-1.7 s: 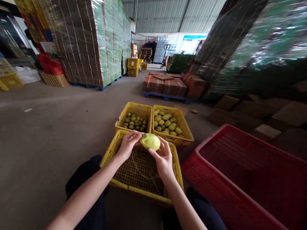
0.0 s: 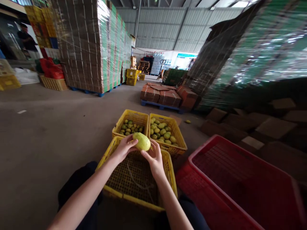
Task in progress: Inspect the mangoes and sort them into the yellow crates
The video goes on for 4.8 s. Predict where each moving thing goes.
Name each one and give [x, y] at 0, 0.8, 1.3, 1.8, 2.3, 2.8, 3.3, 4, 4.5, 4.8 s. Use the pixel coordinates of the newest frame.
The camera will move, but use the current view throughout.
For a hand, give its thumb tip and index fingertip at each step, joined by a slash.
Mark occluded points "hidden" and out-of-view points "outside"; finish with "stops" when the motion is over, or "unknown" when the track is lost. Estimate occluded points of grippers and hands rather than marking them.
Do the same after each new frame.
large yellow-green mango: [141, 142] [140, 142] [141, 143] [142, 146] [147, 145] [139, 147] [135, 149] [140, 145] [143, 146] [143, 142]
left hand: [139, 140]/[139, 136] [138, 138]/[138, 135] [139, 139]/[138, 136] [140, 146]/[139, 138] [146, 145]/[148, 143] [142, 141]/[142, 140] [132, 132]/[134, 135] [140, 141]/[141, 139] [143, 143]/[142, 141] [140, 140]/[139, 133]
right hand: [143, 150]/[148, 141] [143, 148]/[147, 139] [141, 150]/[141, 146] [151, 142]/[142, 142] [146, 146]/[151, 143] [145, 143]/[136, 149] [136, 152]/[141, 149] [146, 145]/[137, 148] [136, 153]/[147, 143] [151, 143]/[142, 144]

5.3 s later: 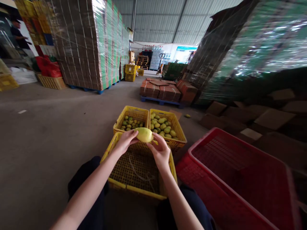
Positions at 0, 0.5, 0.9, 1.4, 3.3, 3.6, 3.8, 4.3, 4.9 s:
large yellow-green mango: [144, 135] [148, 139] [138, 148] [138, 147] [146, 155] [145, 153] [150, 145] [156, 144] [150, 141]
left hand: [139, 130]/[140, 131] [142, 134]/[142, 131] [135, 136]/[140, 141] [134, 138]/[143, 136] unknown
right hand: [147, 143]/[153, 135] [151, 141]/[152, 136] [140, 156]/[140, 146] [151, 144]/[144, 145] [150, 150]/[145, 152] [149, 147]/[145, 150] [151, 141]/[155, 142] [167, 139]/[163, 138] [159, 138]/[152, 135]

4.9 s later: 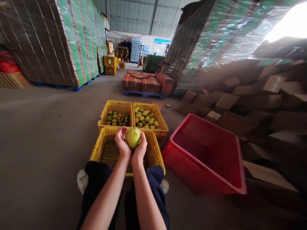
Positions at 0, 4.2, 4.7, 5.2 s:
large yellow-green mango: [133, 137] [117, 139] [137, 145] [138, 140]
left hand: [120, 130]/[125, 130] [112, 131]/[115, 133] [136, 142]/[140, 139] [131, 138]/[135, 134]
right hand: [141, 133]/[135, 131] [133, 144]/[133, 136] unknown

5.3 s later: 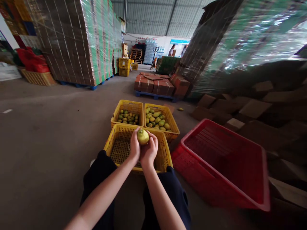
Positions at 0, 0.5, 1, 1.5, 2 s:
large yellow-green mango: [142, 137] [138, 132] [147, 130] stops
left hand: [136, 130]/[141, 128] [127, 122]/[139, 123] [145, 130]/[142, 124] [143, 128]/[144, 128] [145, 134]/[143, 126]
right hand: [150, 137]/[150, 134] [139, 134]/[141, 131] [155, 133]/[155, 127] [150, 135]/[155, 127] [154, 134]/[149, 132]

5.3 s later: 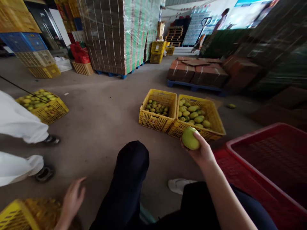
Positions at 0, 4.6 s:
large yellow-green mango: [190, 139] [151, 132]
yellow crate heaped with mangoes: [43, 106] [122, 127]
right hand: [191, 132]/[190, 131] [152, 129]/[148, 131]

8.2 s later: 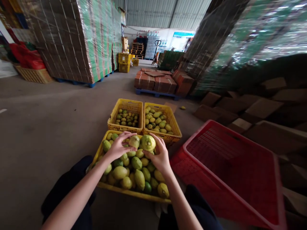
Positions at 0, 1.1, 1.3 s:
small pale green mango: [134, 142] [128, 142] [127, 141]
left hand: [138, 148]/[136, 136] [126, 134]/[131, 136] [127, 133]/[129, 135]
right hand: [143, 150]/[150, 134] [149, 135]/[143, 139] [148, 136]/[142, 140]

